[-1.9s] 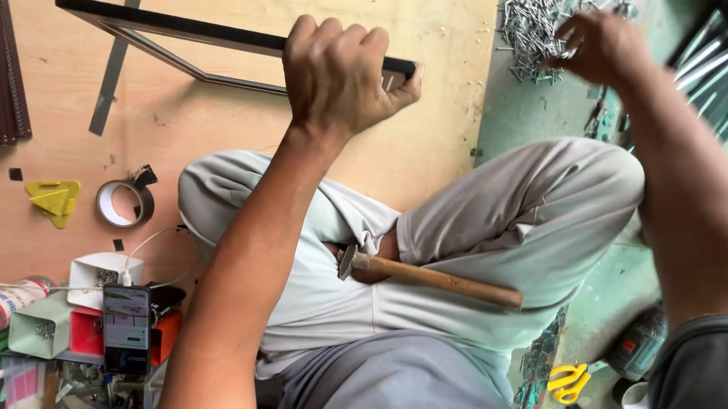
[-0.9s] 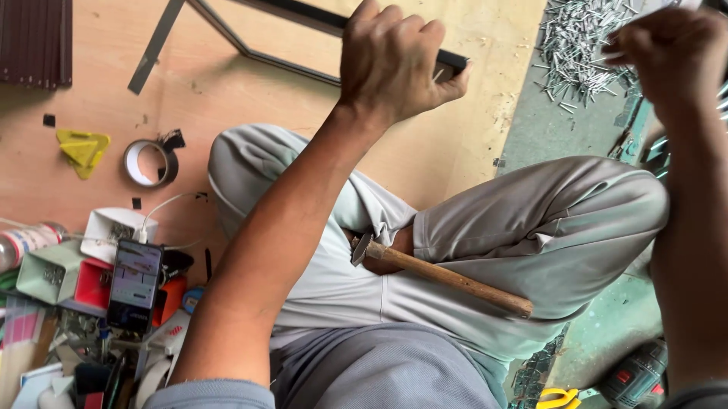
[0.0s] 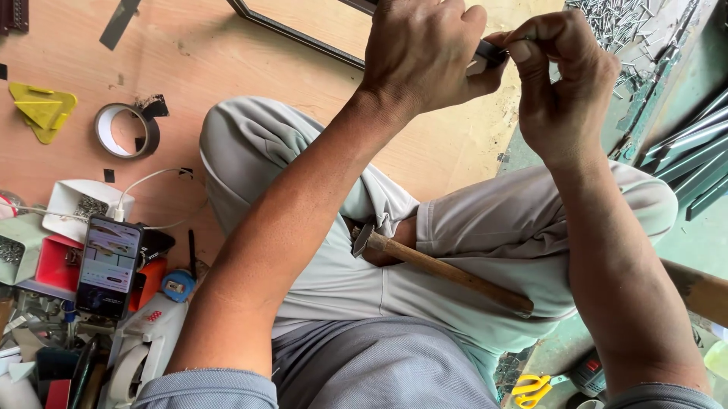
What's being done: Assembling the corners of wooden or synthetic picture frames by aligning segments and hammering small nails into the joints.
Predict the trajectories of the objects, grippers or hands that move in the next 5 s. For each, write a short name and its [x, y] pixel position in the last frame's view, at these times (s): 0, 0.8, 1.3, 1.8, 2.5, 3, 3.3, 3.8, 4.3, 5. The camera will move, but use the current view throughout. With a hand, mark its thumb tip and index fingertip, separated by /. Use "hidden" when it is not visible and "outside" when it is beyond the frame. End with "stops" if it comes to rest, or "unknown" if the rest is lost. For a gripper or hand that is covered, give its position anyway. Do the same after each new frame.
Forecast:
black picture frame: [341, 23] [328, 2] [336, 11] [332, 12] [334, 16] [327, 22] [334, 28] [323, 8] outside outside
wooden-handled hammer: [438, 269] [438, 269] [438, 269] [438, 269] [681, 153] [722, 125] [531, 189] [434, 246] stops
left hand: [503, 50]/[455, 41] [496, 47]/[454, 43] [511, 72]/[458, 34] [506, 53]/[449, 40] [504, 55]/[450, 45] [501, 55]/[449, 53] [502, 58]/[462, 44] [503, 59]/[446, 48] [523, 49]/[445, 42] [509, 46]/[449, 38]
right hand: [518, 41]/[522, 49] [509, 46]/[512, 49] [488, 68]/[526, 0] [469, 199]/[493, 164] [643, 211]/[650, 173] [670, 172]/[680, 135] [555, 228]/[552, 213] [568, 186]/[576, 162] [584, 87]/[605, 61] [625, 55]/[636, 58]

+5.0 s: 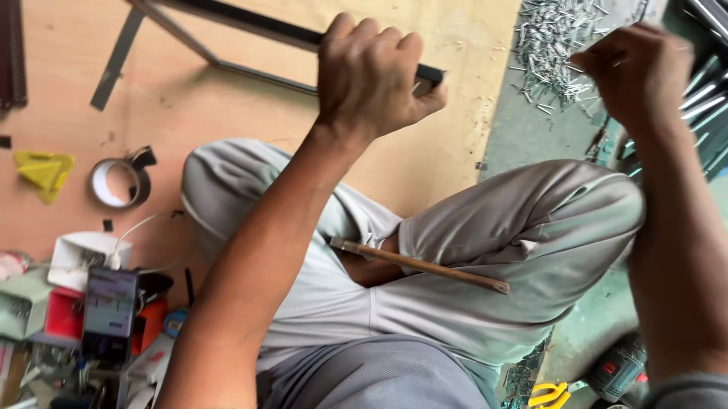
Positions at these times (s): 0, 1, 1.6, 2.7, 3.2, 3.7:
black picture frame: [279, 48] [290, 57] [294, 63] [288, 59] stops
small steel nail: [576, 61] [456, 56] [436, 74] [429, 74] [441, 72] [442, 69]
right hand: [579, 60]/[590, 62] [459, 56]/[465, 53] [442, 68]/[447, 74] [448, 71]/[443, 74] [436, 94]/[444, 34] [431, 213]/[433, 185]

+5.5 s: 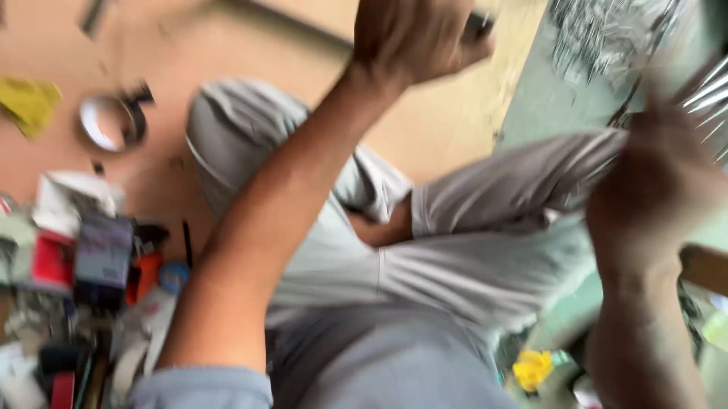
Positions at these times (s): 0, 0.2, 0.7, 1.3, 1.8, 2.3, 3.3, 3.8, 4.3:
black picture frame: hidden [320, 12] [303, 2] outside outside outside outside outside outside
wooden-handled hammer: [660, 97] [651, 68] [422, 251] [433, 247] [433, 247] [433, 247] [433, 247] [433, 247] [474, 220]
small steel nail: hidden hidden hidden hidden hidden outside [461, 25] [478, 16] [481, 9]
right hand: [608, 134]/[605, 93] [636, 138]/[632, 111] [438, 267]/[428, 235] [564, 78]/[582, 60] [616, 55]/[611, 51] [511, 1]/[511, 8] [487, 12]/[480, 24] [510, 73]/[544, 30] [479, 226]/[473, 208]

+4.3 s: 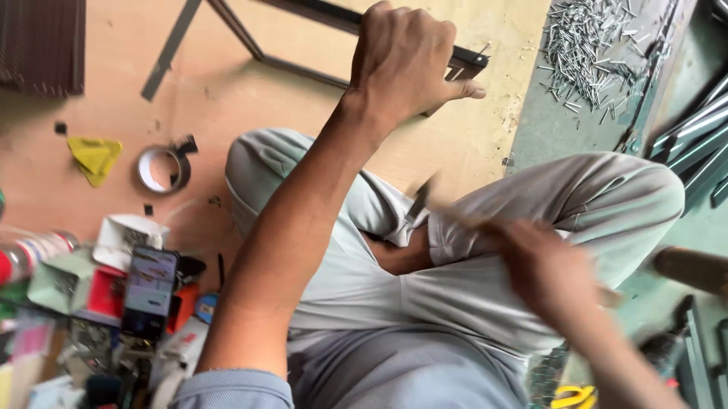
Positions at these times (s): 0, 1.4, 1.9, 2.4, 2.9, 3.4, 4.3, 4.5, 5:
black picture frame: [330, 43] hidden [327, 41] outside outside outside outside outside outside
wooden-handled hammer: [495, 236] [659, 95] [456, 284] [418, 251] stops
right hand: [501, 243]/[493, 226] [645, 156]/[643, 112] [458, 289]/[443, 255] [440, 122]/[437, 81] [414, 55]/[425, 11] [399, 84]/[404, 48] [397, 89]/[400, 59] [396, 69]/[410, 39] outside

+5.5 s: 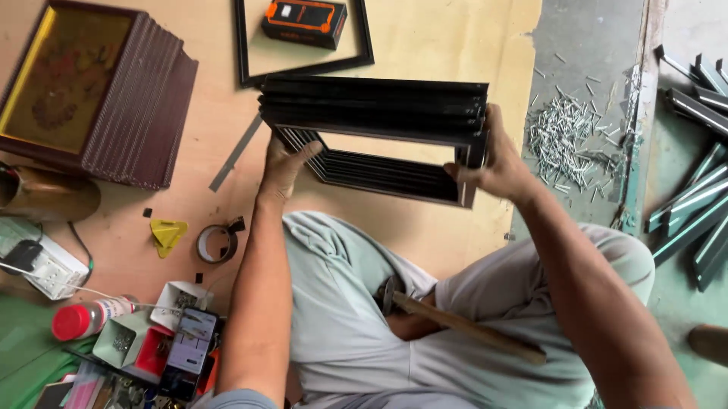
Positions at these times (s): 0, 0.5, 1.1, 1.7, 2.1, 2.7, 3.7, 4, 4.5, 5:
black picture frame: [375, 89] [393, 115] [410, 108] [436, 49] outside outside outside outside hidden hidden
stack of black picture frames: [375, 136] [393, 153] [408, 145] [435, 54] outside outside outside stops
black L-shaped frame half: hidden hidden hidden hidden hidden hidden outside outside outside [380, 96]
black L-shaped frame half: hidden hidden hidden hidden hidden hidden outside outside outside [388, 106]
left hand: [318, 143]/[291, 113] [321, 190]/[314, 164] [323, 186]/[318, 166] [336, 96]/[351, 103] outside/[379, 6] outside [342, 145]/[338, 135] [345, 147]/[340, 134] [378, 99]/[364, 68] [318, 91]/[320, 82]
right hand: [453, 170]/[472, 110] [473, 196]/[470, 164] [481, 193]/[480, 175] [548, 84]/[532, 91] [550, 2]/[532, 19] outside [698, 206]/outside [702, 208]/outside outside [442, 114]/[447, 90]

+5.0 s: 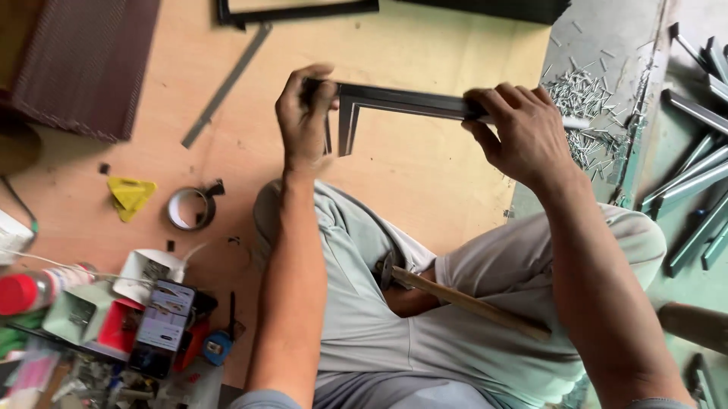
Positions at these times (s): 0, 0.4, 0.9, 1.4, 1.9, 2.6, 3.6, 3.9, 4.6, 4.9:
black L-shaped frame half: [398, 95] [396, 113] [419, 124] [275, 64] [262, 51] [354, 61] [362, 67] [362, 68] [343, 64] [357, 56]
black L-shaped frame half: [404, 107] [411, 105] [441, 118] [481, 65] [460, 125] [423, 133] [419, 132] [419, 133] [440, 138] [450, 143]
left hand: [330, 81]/[329, 68] [366, 95]/[367, 81] [374, 104]/[373, 93] [245, 79]/[251, 70] [207, 63]/[230, 57] [238, 26]/[255, 44] [236, 24]/[266, 54] [235, 25]/[266, 55] [465, 101]/[471, 82] [502, 107]/[513, 84]
right hand: [464, 126]/[472, 100] [397, 123]/[395, 95] [401, 129]/[380, 104] [546, 107]/[553, 100] [469, 137]/[480, 123] [494, 114]/[499, 110] [508, 116]/[512, 108] [504, 117]/[507, 114] [501, 110]/[505, 106] [542, 92]/[505, 97]

